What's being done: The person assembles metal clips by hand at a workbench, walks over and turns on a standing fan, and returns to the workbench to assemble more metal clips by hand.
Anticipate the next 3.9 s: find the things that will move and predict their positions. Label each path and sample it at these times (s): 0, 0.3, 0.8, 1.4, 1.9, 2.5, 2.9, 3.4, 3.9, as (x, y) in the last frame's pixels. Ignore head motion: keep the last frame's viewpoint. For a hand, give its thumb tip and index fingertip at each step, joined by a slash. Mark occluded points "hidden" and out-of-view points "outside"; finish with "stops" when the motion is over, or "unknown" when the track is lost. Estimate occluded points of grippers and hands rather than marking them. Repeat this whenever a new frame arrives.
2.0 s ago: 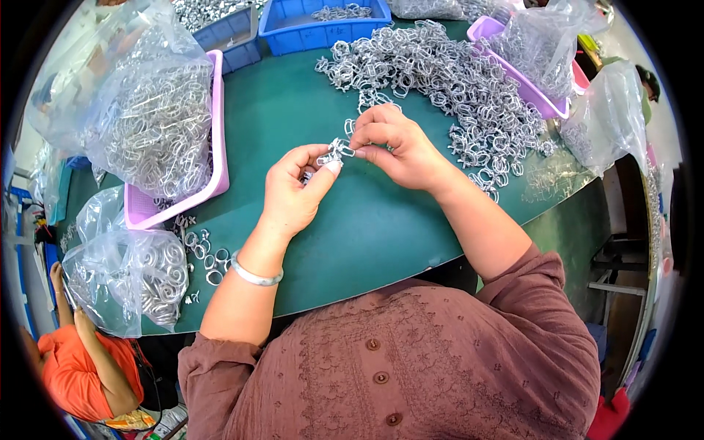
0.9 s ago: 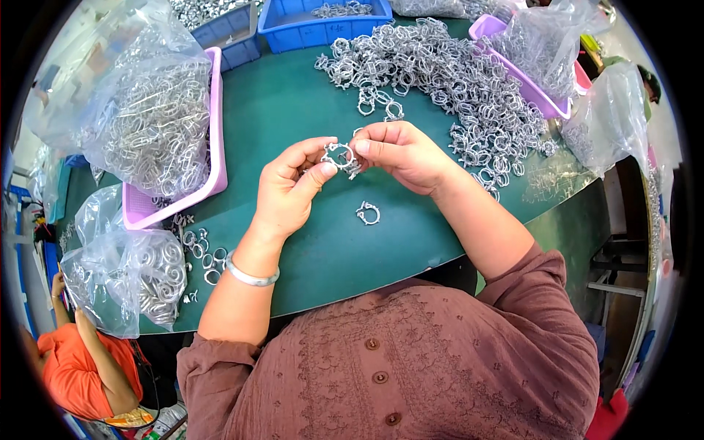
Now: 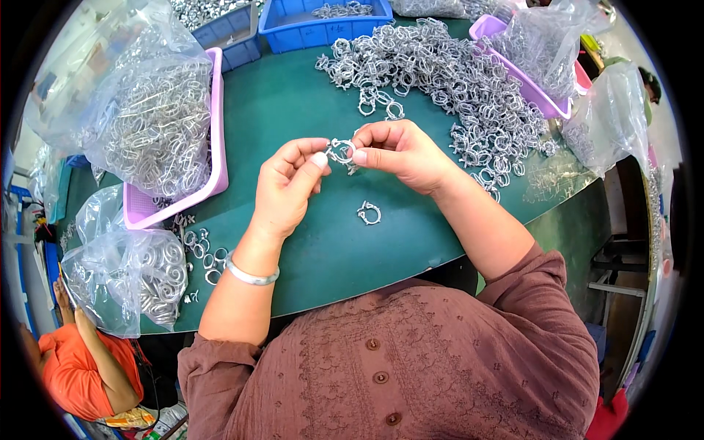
bunch of metal ring clips: (306, 174) (312, 184) (303, 174) (305, 175) (305, 177) (320, 183) (327, 190) (310, 178) (309, 180)
silver ring clip: (341, 152) (338, 158) (340, 151) (341, 154) (341, 154) (354, 140) (342, 146) stops
left hand: (321, 155)/(329, 145) (314, 148)/(327, 165) (332, 168)/(330, 150) (337, 173)/(331, 151) (334, 170)/(328, 151) (312, 150)/(330, 144) (331, 159)/(339, 160) (334, 162)/(335, 159) (332, 162)/(333, 159)
right hand: (355, 156)/(350, 153) (354, 163)/(349, 159) (355, 162)/(355, 148) (358, 160)/(356, 147) (359, 160)/(356, 146) (366, 149)/(352, 122) (358, 157)/(348, 137) (362, 142)/(356, 131) (357, 145)/(352, 137)

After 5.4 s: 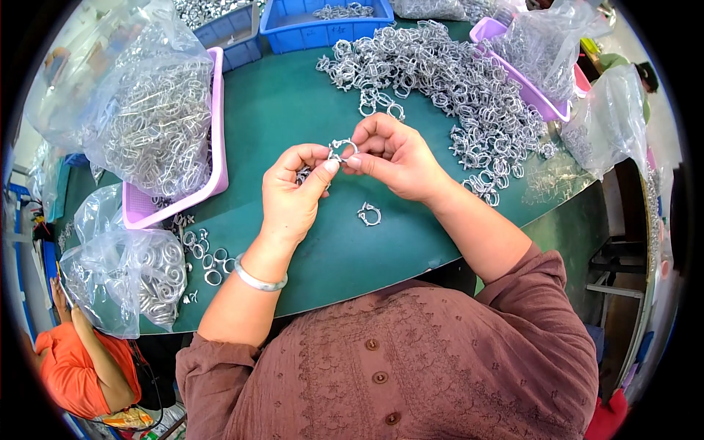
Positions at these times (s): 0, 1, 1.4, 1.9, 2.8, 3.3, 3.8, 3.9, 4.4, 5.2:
silver ring clip: (343, 151) (607, 66) hidden hidden hidden hidden hidden hidden hidden hidden
silver ring clip: (357, 136) (357, 136) (357, 136) (357, 136) (357, 136) (347, 145) (315, 151) (306, 152) (322, 160) (318, 152)
left hand: (333, 163)/(328, 153) (299, 148)/(314, 149) (300, 147)/(317, 148) (314, 162)/(322, 153) (77, 66)/(80, 48) (335, 170)/(328, 140) (310, 149)/(314, 147) (307, 153)/(312, 152) (306, 156)/(315, 151) (300, 152)/(314, 140)
right hand: (353, 160)/(356, 144) (608, 76)/(614, 70) (633, 101)/(637, 97) (486, 89)/(488, 71) (374, 140)/(366, 124) (353, 155)/(356, 142) (326, 157)/(325, 140) (317, 171)/(318, 145) (328, 167)/(314, 140) (337, 161)/(326, 141)

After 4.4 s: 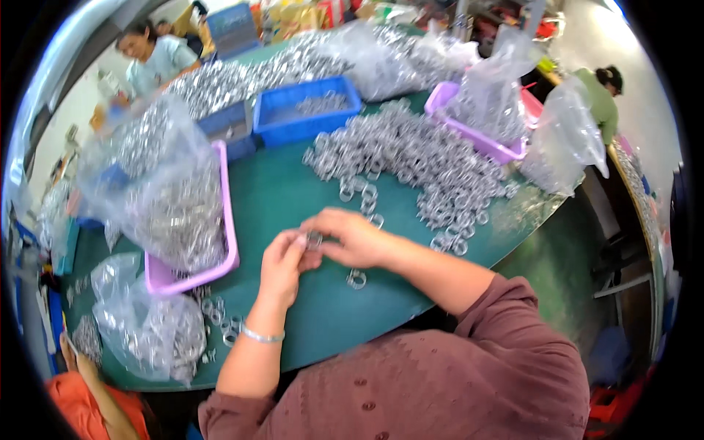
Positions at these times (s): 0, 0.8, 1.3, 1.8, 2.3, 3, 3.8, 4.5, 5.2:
left hand: (301, 237)/(308, 233) (296, 235)/(306, 224) (296, 235)/(304, 224) (295, 235)/(305, 225) (297, 236)/(304, 226) (310, 242)/(308, 221) (308, 244)/(303, 217) (309, 241)/(318, 231) (289, 233)/(312, 248)
right hand: (319, 245)/(305, 224) (325, 240)/(315, 225) (323, 238)/(315, 227) (325, 239)/(316, 228) (325, 238)/(316, 229) (325, 237)/(317, 218) (328, 235)/(321, 222) stops

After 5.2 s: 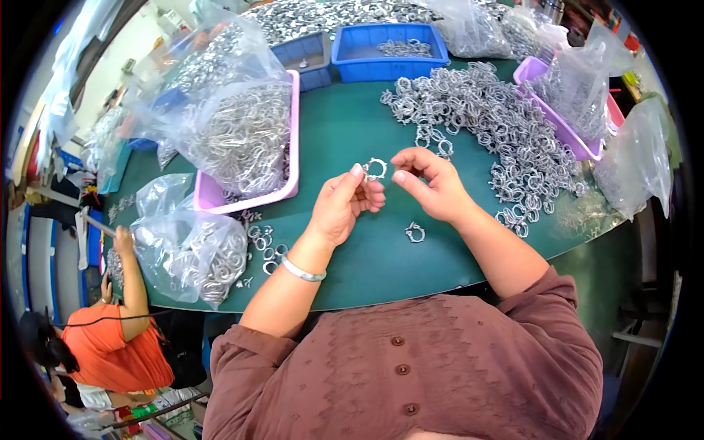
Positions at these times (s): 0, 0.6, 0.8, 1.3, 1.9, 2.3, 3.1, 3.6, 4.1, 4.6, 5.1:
silver ring clip: (415, 232) (419, 228) (420, 226) (369, 235) (367, 245) (371, 229) (390, 164) stops
silver ring clip: (375, 169) (332, 221) (342, 239) hidden hidden hidden (366, 194) stops
left hand: (355, 166)/(376, 187) (322, 200)/(339, 200) (334, 210)/(348, 214) (364, 234)/(366, 239) (372, 243)/(370, 253) (372, 231)/(376, 236) (370, 158)/(384, 165) (372, 161)/(384, 174) stops
right hand: (397, 177)/(395, 166) (404, 227)/(404, 197) (427, 233)/(423, 213) (390, 233)/(365, 216) (382, 245)/(359, 233) (388, 225)/(378, 214) (392, 176)/(393, 159) (395, 176)/(400, 160) (399, 172)/(395, 163) stops

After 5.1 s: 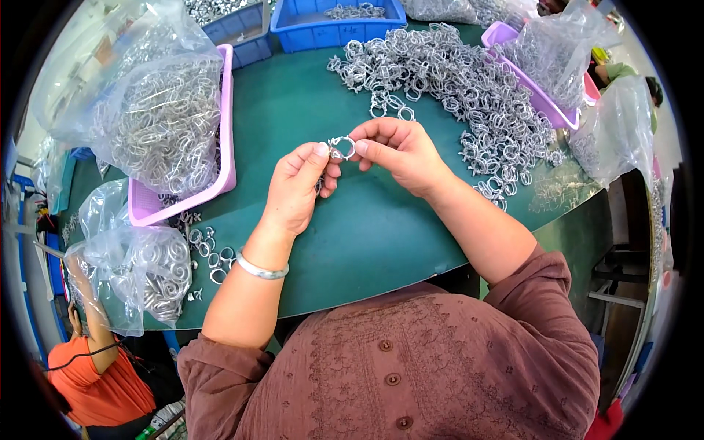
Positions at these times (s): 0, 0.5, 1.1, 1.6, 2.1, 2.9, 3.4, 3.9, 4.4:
silver ring clip: (342, 148) (342, 146) (344, 146) (331, 141) (341, 153) (344, 158) (326, 154) (307, 165) hidden
silver ring clip: (319, 186) (315, 178) (309, 169) (314, 179) (318, 185) (321, 191) (310, 180) (305, 180) (323, 185)
silver ring clip: hidden hidden hidden (375, 115) (375, 115) (375, 115) (375, 115) (371, 136) (342, 159)
left hand: (322, 143)/(336, 158) (332, 151)/(338, 144) (341, 164)/(336, 134) (316, 147)/(327, 135) (324, 156)/(336, 136) (332, 159)/(342, 134) (314, 151)/(330, 132) (301, 142)/(320, 133) (327, 147)/(341, 157)
right hand: (358, 146)/(349, 140) (359, 149)/(352, 138) (362, 150)/(354, 114) (397, 106)/(392, 94) (379, 132)/(379, 125) (354, 151)/(354, 158) (362, 142)/(363, 144) (374, 144)/(373, 134) (350, 168)/(343, 146)

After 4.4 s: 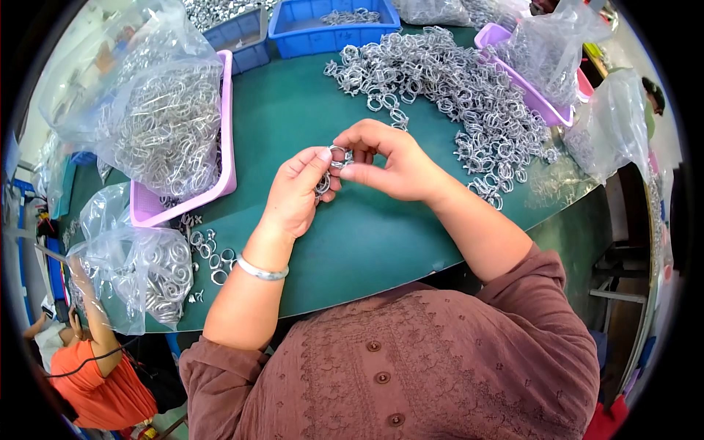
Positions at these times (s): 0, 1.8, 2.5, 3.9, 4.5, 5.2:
silver ring clip: (340, 156) (344, 149) (345, 149) (324, 172) (344, 187) hidden
silver ring clip: hidden hidden hidden (403, 152) (352, 139) (343, 153)
left hand: (326, 148)/(340, 157) (324, 150)/(340, 170) (338, 160)/(332, 150) (304, 151)/(317, 148) (333, 155)/(348, 162) (347, 166)/(338, 150)
right hand: (348, 168)/(341, 146) (358, 143)/(353, 140) (357, 151)/(350, 133) (409, 128)/(399, 120) (365, 151)/(366, 144) (357, 164)/(346, 141)

